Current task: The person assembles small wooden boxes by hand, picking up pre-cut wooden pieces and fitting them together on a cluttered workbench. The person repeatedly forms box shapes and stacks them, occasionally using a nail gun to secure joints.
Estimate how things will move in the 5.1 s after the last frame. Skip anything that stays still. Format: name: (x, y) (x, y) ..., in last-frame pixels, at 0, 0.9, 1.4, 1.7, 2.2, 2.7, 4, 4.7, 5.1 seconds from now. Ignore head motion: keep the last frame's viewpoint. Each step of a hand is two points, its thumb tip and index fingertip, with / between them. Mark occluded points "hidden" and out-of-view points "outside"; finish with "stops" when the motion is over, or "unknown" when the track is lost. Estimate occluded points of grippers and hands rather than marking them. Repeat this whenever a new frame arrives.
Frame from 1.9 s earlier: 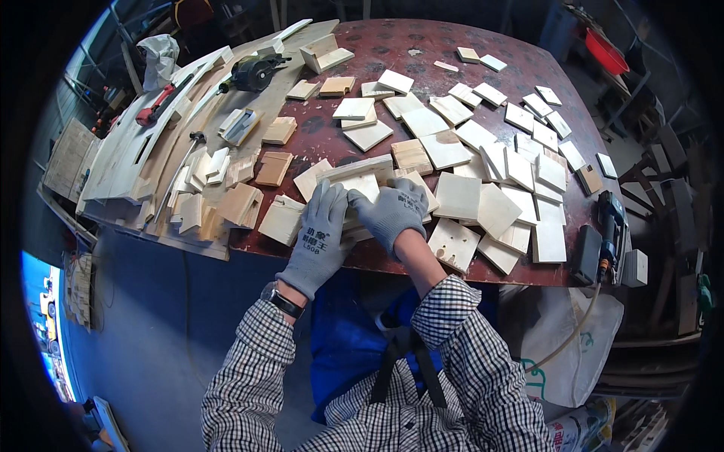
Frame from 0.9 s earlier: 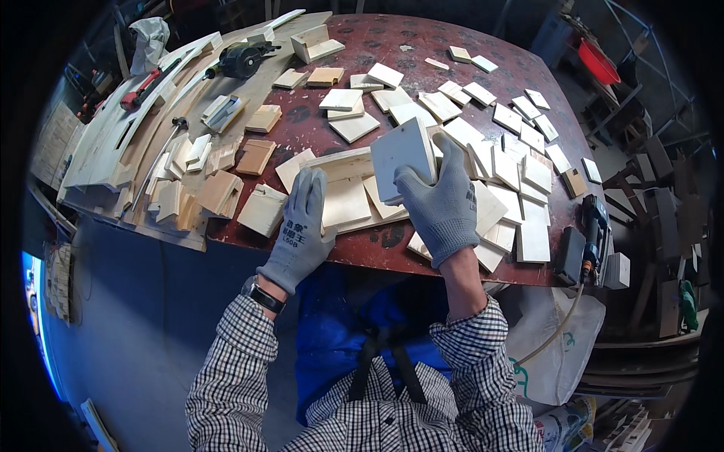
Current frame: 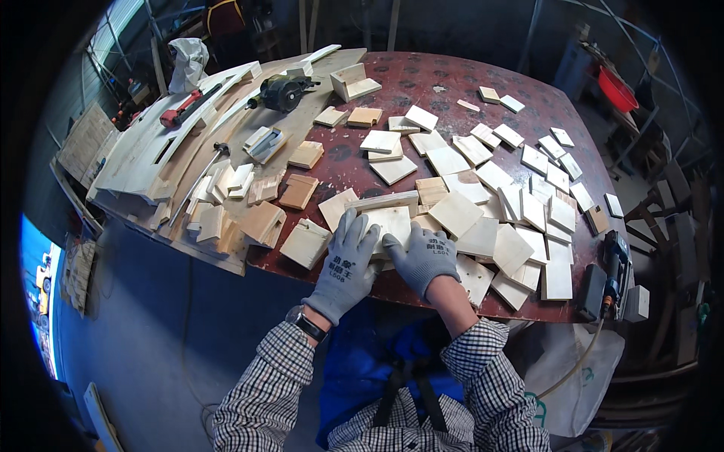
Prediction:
stack of plywood squares: (387, 227) (394, 228) (394, 237) (398, 250) (410, 261) (407, 265) (407, 266) stops
left hand: (373, 265)/(376, 226) (388, 276)/(363, 216) (419, 297)/(380, 256) (420, 285)/(376, 229) (421, 291)/(382, 232) (420, 296)/(388, 238) (418, 294)/(389, 237) (421, 302)/(393, 242) (421, 301)/(393, 242)
right hand: (386, 241)/(414, 234) (393, 252)/(417, 199) (396, 257)/(416, 208) (400, 276)/(418, 223) (401, 290)/(436, 231) (423, 294)/(432, 241) (431, 290)/(435, 244) (427, 290)/(433, 248) (432, 284)/(434, 250)

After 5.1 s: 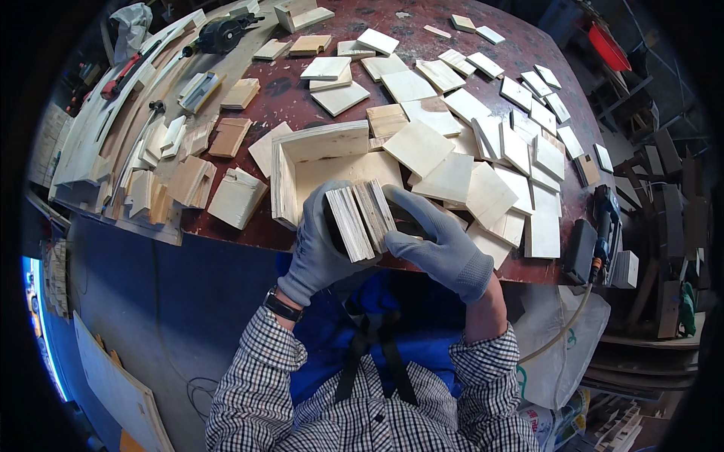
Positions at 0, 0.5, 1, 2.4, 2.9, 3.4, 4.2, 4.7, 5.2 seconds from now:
pale plywood square: (419, 148) (419, 148) (419, 148) (430, 131) (430, 180) (425, 173) (408, 158) (401, 165) (410, 165)
pale plywood square: (445, 179) (445, 179) (445, 179) (445, 179) (425, 182) (405, 186) hidden hidden hidden
right hand: (387, 240)/(390, 193) (384, 239)/(388, 193) (385, 246)/(392, 193) (437, 121)/(456, 124) (428, 184)/(462, 141) (414, 181)/(445, 129) (396, 161)/(419, 123) (403, 174)/(419, 154) (410, 172)/(426, 167)

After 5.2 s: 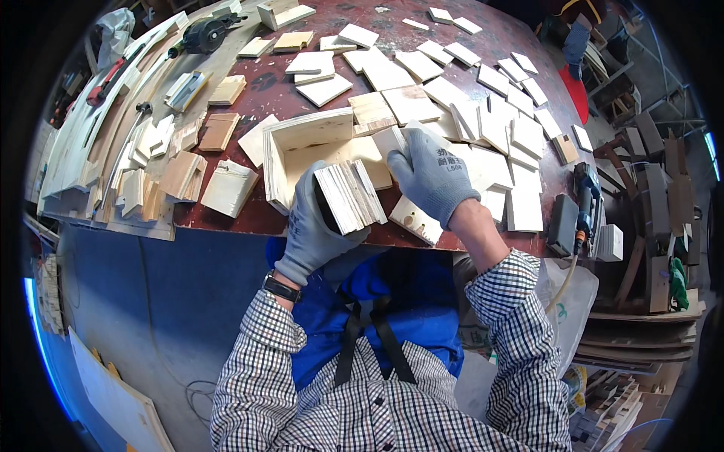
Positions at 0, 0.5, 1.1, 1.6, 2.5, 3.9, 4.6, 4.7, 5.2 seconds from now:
pale plywood square: (394, 147) (432, 196) (397, 246) (387, 246) (387, 243) (381, 238) (372, 238) stops
pale plywood square: hidden (455, 194) (405, 244) (394, 244) (394, 239) hidden hidden hidden hidden
right hand: (394, 154)/(409, 150) (436, 209)/(452, 174) (403, 266)/(411, 238) (395, 267)/(403, 241) (393, 265)/(405, 239) (380, 254)/(391, 212) (373, 253)/(388, 213) stops

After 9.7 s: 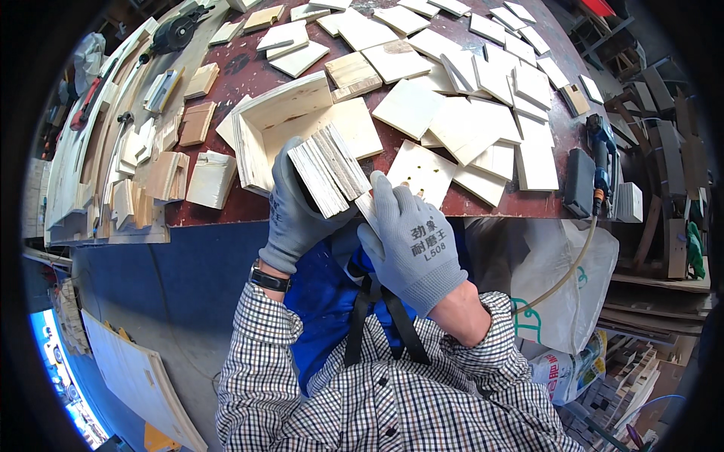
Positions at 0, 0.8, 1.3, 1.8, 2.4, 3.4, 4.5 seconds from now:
stack of plywood squares: (329, 171) (330, 157) (313, 138) (306, 146) (306, 146) (282, 135) (283, 134)
pale plywood square: (366, 209) (374, 226) (333, 201) (396, 195) (378, 133) (351, 127) (367, 115)
pale plywood square: hidden hidden (340, 230) (401, 234) hidden hidden hidden
left hand: (358, 204)/(301, 142) (336, 209)/(295, 112) (303, 184)/(299, 100) (314, 184)/(274, 105) (316, 188)/(271, 147) (286, 168)/(245, 142) (301, 176)/(245, 141)
right hand: (370, 229)/(382, 178) (386, 209)/(361, 176) (338, 185)/(329, 180) (411, 175)/(398, 162) (376, 119)/(387, 122) (354, 118)/(373, 112) (367, 102)/(383, 97)

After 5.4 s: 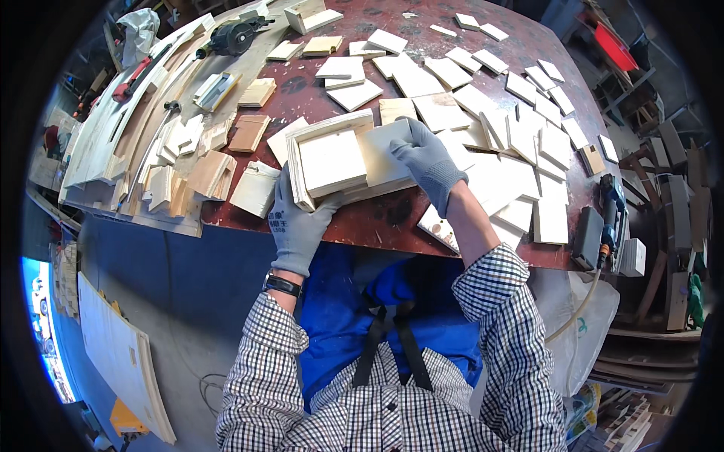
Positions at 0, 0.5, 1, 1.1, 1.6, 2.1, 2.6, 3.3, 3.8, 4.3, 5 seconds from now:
stack of plywood squares: (333, 162) (332, 162) (331, 171) (328, 176) (323, 176) (331, 174) (323, 167) (332, 158) stops
wooden corner jig: (325, 136) (326, 134) (320, 130) (319, 132) (315, 130) (309, 134) (315, 131) (324, 130) stops
pale plywood square: (387, 153) (397, 147) (338, 152) (332, 152) (326, 150) (336, 142) (329, 153) (363, 96) (429, 108) (491, 123) (497, 118)
left hand: (342, 198)/(297, 159) (347, 195)/(298, 159) (346, 193)/(299, 158) (345, 193)/(300, 160) (347, 194)/(298, 158) (328, 185)/(292, 159) (339, 191)/(290, 155) (337, 186)/(290, 153) (329, 184)/(284, 155) (334, 186)/(287, 155) (344, 190)/(297, 157)
right hand: (392, 141)/(397, 122) (407, 133)/(409, 120) (347, 139)/(375, 128) (339, 142)/(372, 128) (328, 145)/(360, 120) (331, 160)/(358, 117) (329, 176)/(351, 131) (375, 124)/(381, 108) (451, 109)/(423, 125) (492, 128)/(491, 144) (470, 216)/(485, 189)

